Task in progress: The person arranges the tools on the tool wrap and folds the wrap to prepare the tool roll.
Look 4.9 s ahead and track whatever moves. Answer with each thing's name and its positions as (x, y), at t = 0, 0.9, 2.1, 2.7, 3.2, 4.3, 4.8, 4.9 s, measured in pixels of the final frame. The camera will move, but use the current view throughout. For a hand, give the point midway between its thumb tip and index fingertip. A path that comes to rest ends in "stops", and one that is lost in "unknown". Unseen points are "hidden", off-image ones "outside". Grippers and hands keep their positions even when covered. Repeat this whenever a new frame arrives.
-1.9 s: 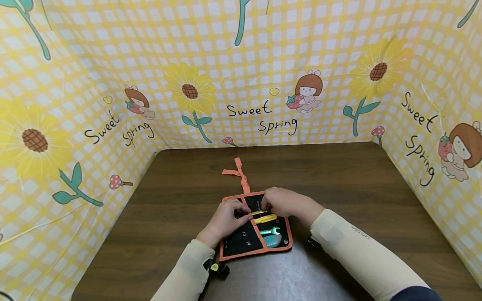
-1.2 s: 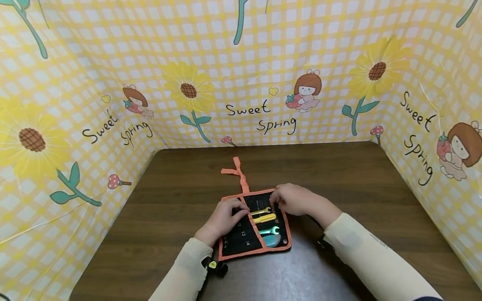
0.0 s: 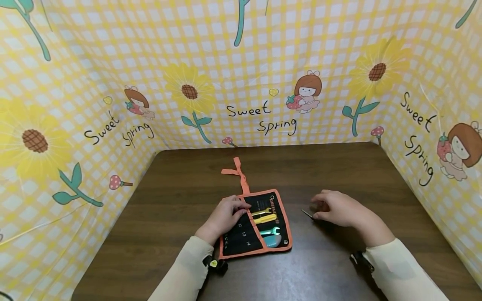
small black screwdriver: (310, 215) (314, 219) (315, 215) (314, 215) (311, 210) (293, 197) (284, 196) (281, 195)
right hand: (303, 209) (313, 223) (315, 222) (314, 218) (311, 213) (291, 198) (282, 197) (281, 196)

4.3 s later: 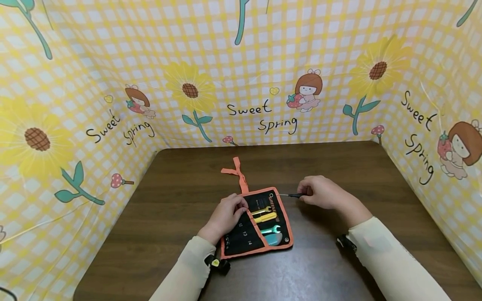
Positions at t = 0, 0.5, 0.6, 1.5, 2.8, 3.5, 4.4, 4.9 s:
small black screwdriver: (294, 196) (284, 194) (282, 194) (270, 195) (260, 204) (256, 206) stops
right hand: (291, 196) (282, 195) (281, 195) (269, 194) (258, 200) (252, 202) (249, 204) (247, 204)

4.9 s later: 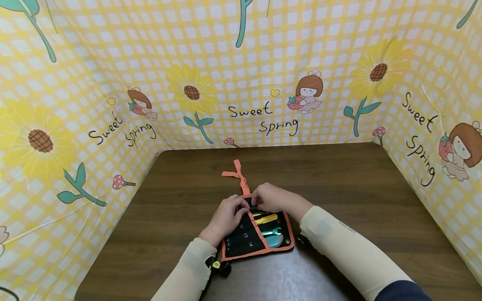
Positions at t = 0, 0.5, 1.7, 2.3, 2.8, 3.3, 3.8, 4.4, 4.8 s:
black tool wrap with orange trim: (258, 226) (258, 226) (255, 226) (265, 219) (275, 216) (275, 218) (275, 218) (275, 218) (275, 214)
left hand: (241, 208) (241, 208) (233, 232) (242, 224) (251, 220) (251, 220) (252, 225) (255, 239) (252, 233)
right hand: (247, 206) (247, 206) (268, 226) (279, 221) (287, 219) (288, 220) (287, 221) (292, 239) (293, 231)

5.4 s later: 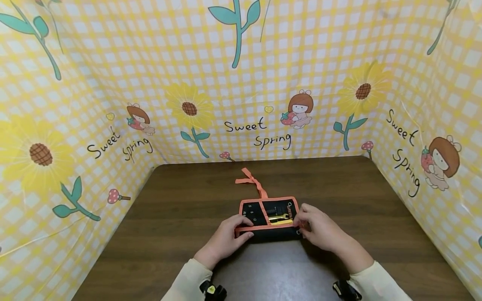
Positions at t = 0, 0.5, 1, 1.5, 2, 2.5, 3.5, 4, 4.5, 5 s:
black tool wrap with orange trim: (270, 221) (270, 219) (270, 219) (271, 221) (271, 226) (272, 229) stops

